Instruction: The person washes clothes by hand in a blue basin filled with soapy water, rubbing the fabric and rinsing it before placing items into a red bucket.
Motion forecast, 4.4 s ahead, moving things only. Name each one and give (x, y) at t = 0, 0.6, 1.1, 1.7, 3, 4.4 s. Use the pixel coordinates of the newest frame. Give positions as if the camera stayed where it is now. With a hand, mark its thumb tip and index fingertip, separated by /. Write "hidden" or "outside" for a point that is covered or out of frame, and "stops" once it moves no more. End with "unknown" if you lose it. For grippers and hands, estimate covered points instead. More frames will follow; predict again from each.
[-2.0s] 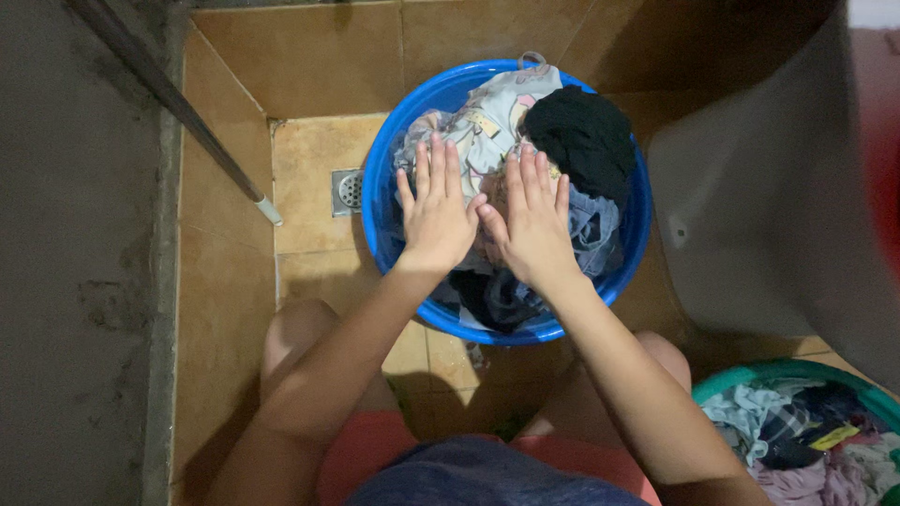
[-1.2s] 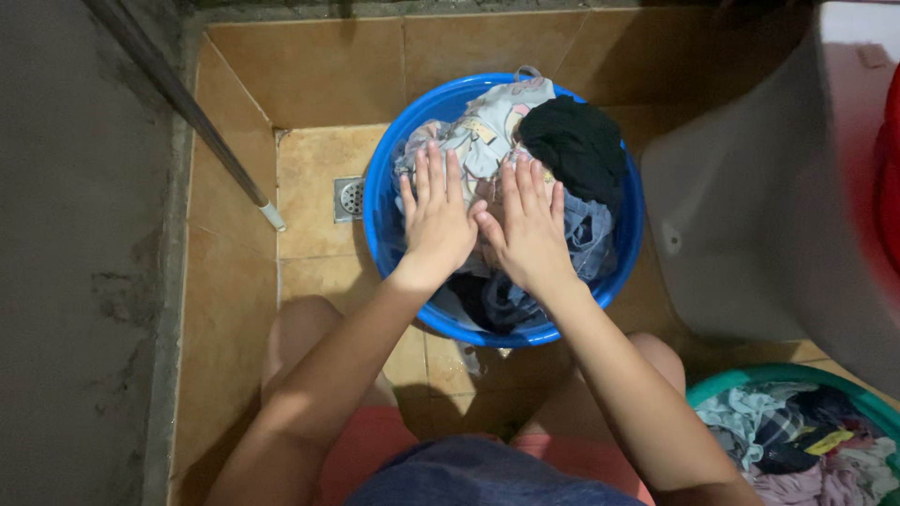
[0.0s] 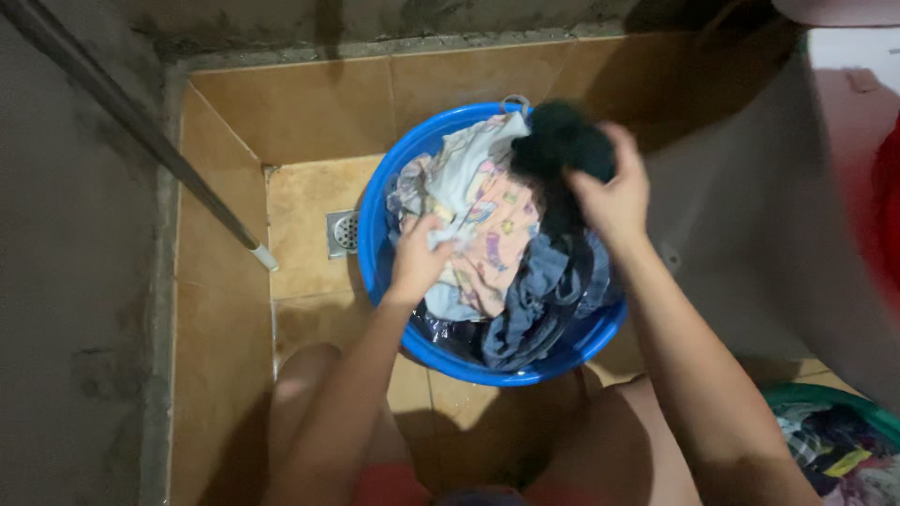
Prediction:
black garment: (562, 155) (613, 160) (609, 172) stops
blue shorts with pale lining: (529, 302) (529, 302) (534, 268) (380, 252) (384, 225) (393, 265)
pale gray cartoon-print garment: (461, 176) (468, 158) (450, 160) (432, 161) stops
peach patterned garment: (499, 236) (499, 225) (476, 232) (543, 185) (543, 185) (571, 197)
left hand: (449, 246)/(440, 227) (474, 200)/(459, 181) (441, 217)/(425, 197) (373, 216)/(368, 197) (399, 263)/(394, 244) (394, 241)/(383, 221)
right hand: (570, 170)/(600, 123) (612, 170)/(633, 157) (544, 245)/(581, 230) (437, 137)/(423, 148) (406, 270)/(400, 246) (535, 181)/(544, 176)

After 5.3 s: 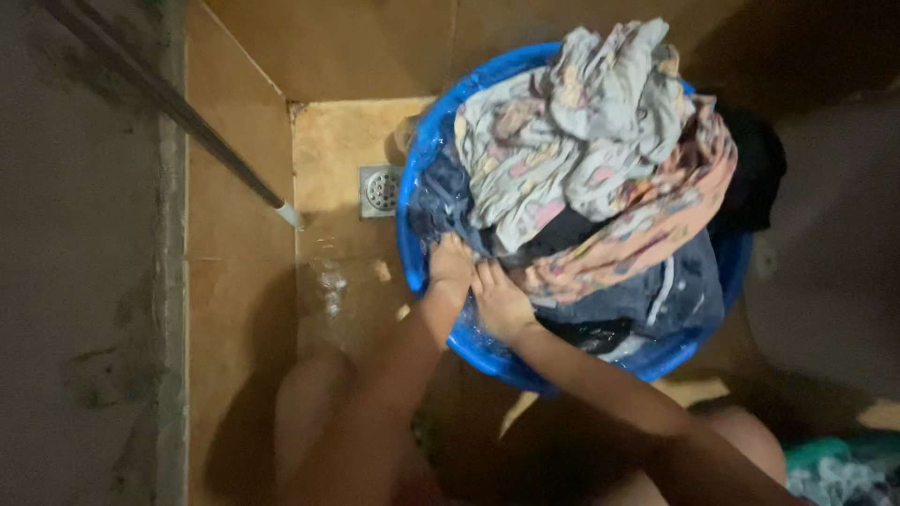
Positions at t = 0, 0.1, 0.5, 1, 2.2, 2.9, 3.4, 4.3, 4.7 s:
blue shorts with pale lining: (450, 225) (451, 232) (462, 249) (445, 233) (462, 279) (461, 252) (463, 210) (557, 202) (566, 191)
left hand: (469, 255)/(464, 236) (469, 261)/(465, 246) (432, 240)/(445, 220) (457, 217)/(446, 194) (353, 194)/(351, 177) (467, 231)/(446, 213) (473, 209)/(461, 174) (506, 201)/(526, 181) (483, 189)/(535, 183)
right hand: (482, 300)/(479, 268) (476, 298)/(476, 275) (502, 268)/(480, 238) (459, 250)/(477, 193) (557, 198)/(591, 151) (463, 265)/(461, 228) (450, 230)/(471, 189) (649, 195)/(591, 159) (635, 219)/(628, 178)

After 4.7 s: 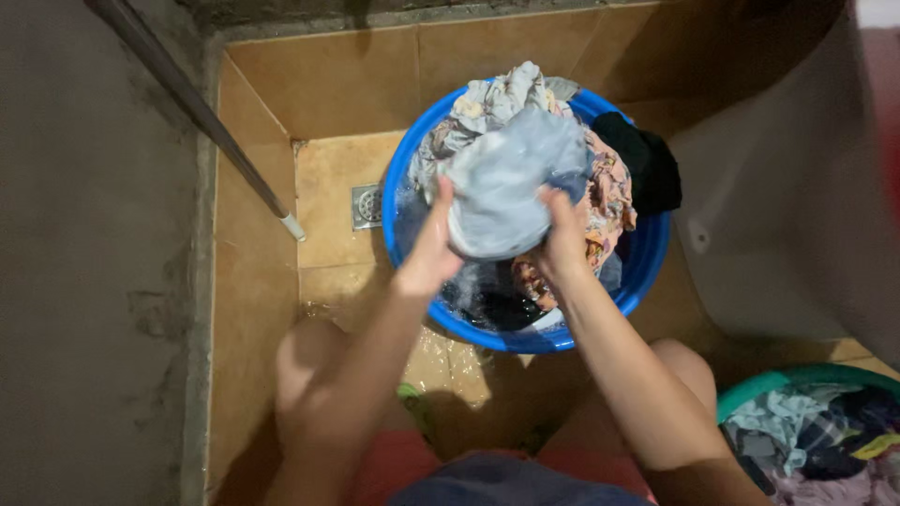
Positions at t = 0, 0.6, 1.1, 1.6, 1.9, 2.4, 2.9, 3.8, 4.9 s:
blue shorts with pale lining: (509, 186) (478, 258) (495, 239) outside outside outside outside hidden hidden
pale gray cartoon-print garment: (492, 101) (492, 101) (492, 101) (492, 101) (492, 101) (492, 101) (511, 138) (476, 158) (439, 243)
left hand: (444, 188)/(485, 182) (538, 216)/(533, 229) (553, 196)/(534, 196) outside outside (889, 211)/outside (463, 198)/(467, 186) (411, 184)/(411, 179) (444, 239)/(446, 233)
right hand: (543, 190)/(541, 166) (466, 328)/(444, 307) (481, 291)/(471, 277) outside outside outside (508, 277)/(505, 260) (473, 193)/(475, 178) (466, 283)/(461, 269)

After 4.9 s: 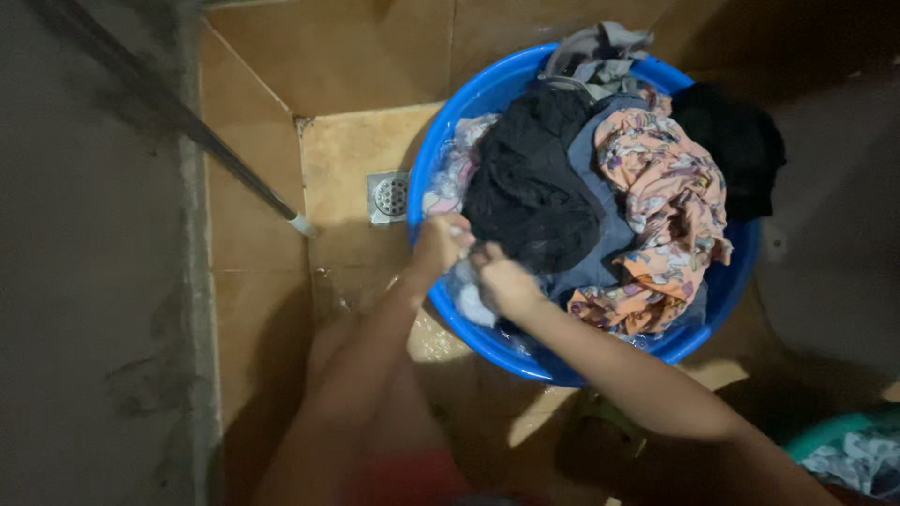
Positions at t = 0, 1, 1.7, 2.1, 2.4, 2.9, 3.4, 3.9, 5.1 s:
pale gray cartoon-print garment: (458, 239) (459, 234) (516, 228) (474, 196) (455, 187) (449, 207) (469, 258) (453, 256) (493, 271)
left hand: (465, 236)/(467, 228) (480, 257)/(471, 248) (467, 191)/(473, 194) (462, 270)/(435, 218) (471, 223)/(443, 213) (444, 237)/(443, 238) (440, 209)/(429, 183) (412, 224)/(413, 227) (465, 263)/(468, 243)
right hand: (487, 291)/(481, 272) (465, 262)/(473, 245) (585, 195)/(559, 165) (491, 229)/(487, 199) (471, 261)/(464, 231) (487, 218)/(479, 197) (543, 329)/(533, 304) (478, 304)/(479, 292) (494, 310)/(501, 279)

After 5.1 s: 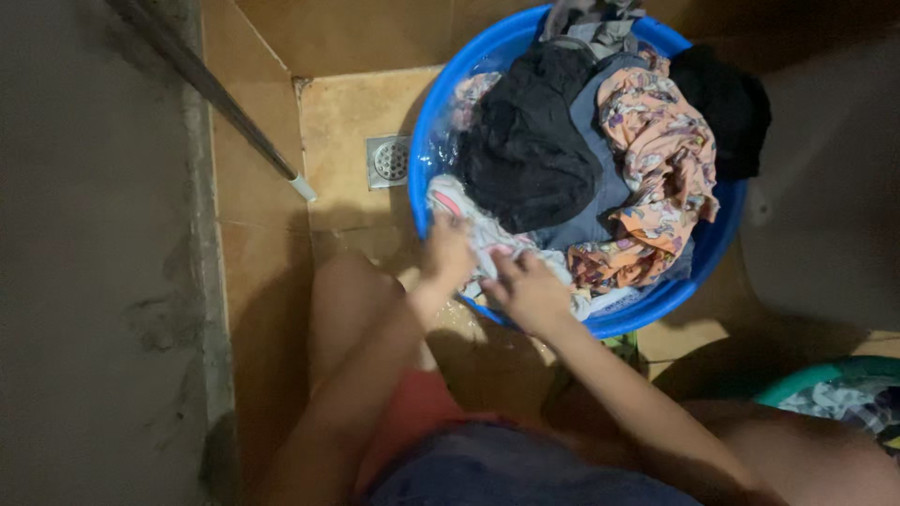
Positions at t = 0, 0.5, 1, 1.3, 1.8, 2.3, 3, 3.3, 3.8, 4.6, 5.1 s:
pale gray cartoon-print garment: (489, 246) (472, 239) (493, 215) (473, 220) (488, 238) (568, 198) (551, 208) (555, 216) (581, 197) (509, 250) outside
left hand: (462, 239)/(464, 219) (475, 237)/(475, 226) (487, 209)/(502, 191) (481, 245)/(476, 226) (472, 268)/(442, 210) (522, 150)/(546, 143) (469, 219)/(525, 187) (522, 162)/(558, 155) (576, 138)/(582, 116) (575, 212)/(569, 225) outside
right hand: (490, 283)/(497, 252) (474, 251)/(477, 237) (495, 240)/(520, 167) (484, 256)/(473, 230) (498, 210)/(494, 201) (728, 227)/(655, 224) (646, 185)/(604, 160) (691, 234)/(605, 215) (714, 212)/(617, 191) (522, 310)/(525, 265) outside

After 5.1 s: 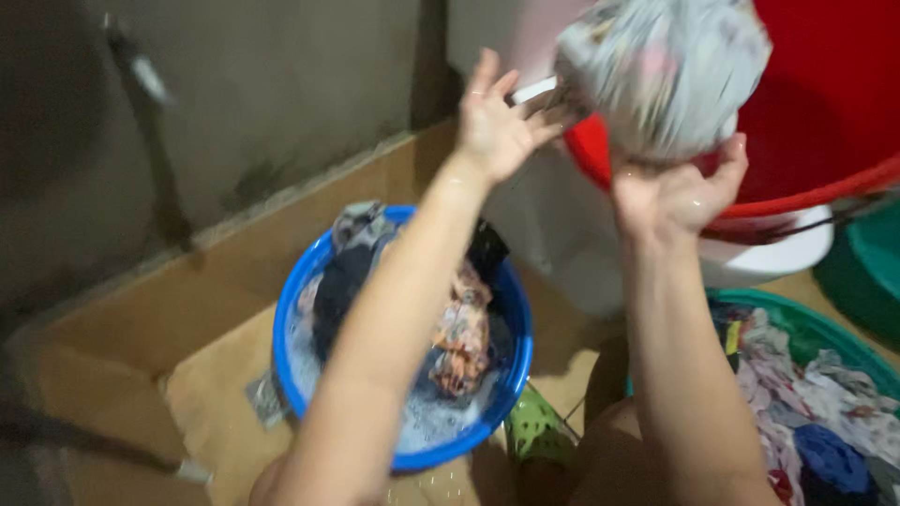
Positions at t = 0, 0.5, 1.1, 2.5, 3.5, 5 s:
pale gray cartoon-print garment: (664, 73) (685, 96) hidden hidden hidden hidden
peach patterned garment: (461, 326) (434, 241) (349, 303) (313, 353) (295, 355) (308, 378)
left hand: (496, 53)/(555, 67) (355, 233)/(367, 227) (316, 356)/(287, 335) (295, 345)/(315, 352) (340, 373)/(316, 342) (337, 307)/(359, 308)
right hand: (730, 130)/(688, 76) (445, 248)/(463, 221) (357, 400)/(334, 395) (381, 332)/(375, 320) (335, 341)/(331, 335) (331, 390)/(322, 379)

